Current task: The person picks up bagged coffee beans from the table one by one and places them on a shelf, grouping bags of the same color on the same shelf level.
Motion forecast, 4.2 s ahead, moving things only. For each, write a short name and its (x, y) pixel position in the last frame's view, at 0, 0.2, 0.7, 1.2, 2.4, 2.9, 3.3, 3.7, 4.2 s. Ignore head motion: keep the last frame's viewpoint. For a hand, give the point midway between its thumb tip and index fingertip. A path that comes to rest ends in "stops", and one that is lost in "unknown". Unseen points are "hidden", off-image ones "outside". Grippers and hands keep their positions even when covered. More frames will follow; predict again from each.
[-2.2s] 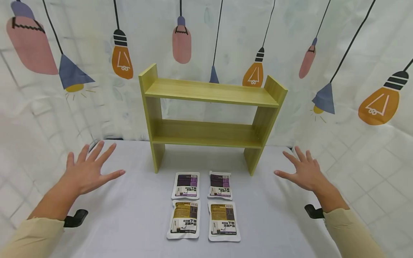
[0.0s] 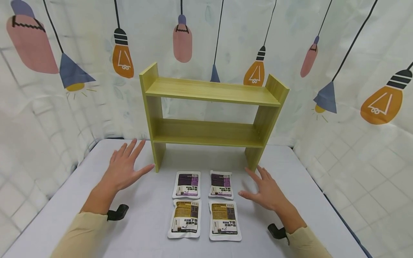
left hand: (140, 154) (142, 150) (144, 138) (143, 130) (143, 122) stops
right hand: (238, 182) (235, 183) (226, 185) (219, 184) (214, 184) stops

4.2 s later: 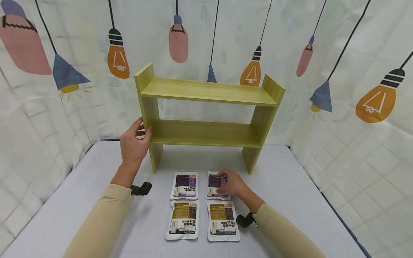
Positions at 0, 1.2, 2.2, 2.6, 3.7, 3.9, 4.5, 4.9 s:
purple and white coffee bag: (218, 185) (218, 181) (222, 174) (225, 173) (231, 165) (232, 162) (235, 155) (236, 150)
right hand: (210, 186) (212, 182) (218, 175) (220, 173) (227, 165) (229, 162) (232, 155) (233, 150)

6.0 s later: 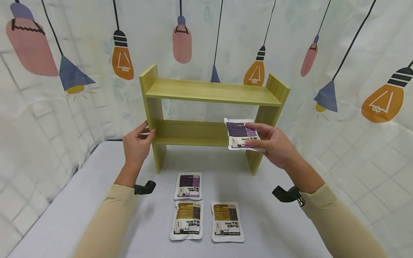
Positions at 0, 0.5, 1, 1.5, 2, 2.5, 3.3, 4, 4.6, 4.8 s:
purple and white coffee bag: (243, 134) (246, 126) (249, 117) (249, 110) (248, 104) (247, 101) (247, 97) (245, 95) stops
right hand: (240, 133) (243, 124) (247, 115) (247, 107) (247, 102) (247, 100) (246, 98) stops

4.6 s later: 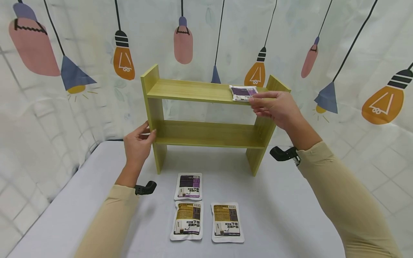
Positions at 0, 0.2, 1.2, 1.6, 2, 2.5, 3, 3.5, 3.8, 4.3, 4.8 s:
right hand: (245, 97) (245, 97) (245, 95) (244, 94) (245, 93) (241, 107) (234, 125) (222, 140) (216, 148) (205, 159) (199, 165)

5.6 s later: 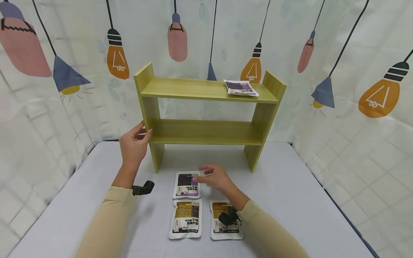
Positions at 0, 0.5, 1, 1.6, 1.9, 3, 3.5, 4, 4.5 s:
right hand: (189, 176) (185, 179) (182, 183) (179, 184) stops

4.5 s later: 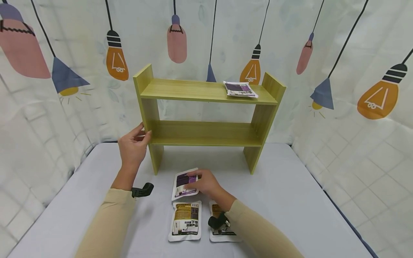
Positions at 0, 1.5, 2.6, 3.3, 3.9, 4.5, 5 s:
purple and white coffee bag: (186, 184) (191, 169) (190, 154) (189, 145) (185, 136) (184, 123) (186, 114)
right hand: (178, 184) (187, 168) (187, 156) (186, 147) (181, 137) (180, 124) (182, 115)

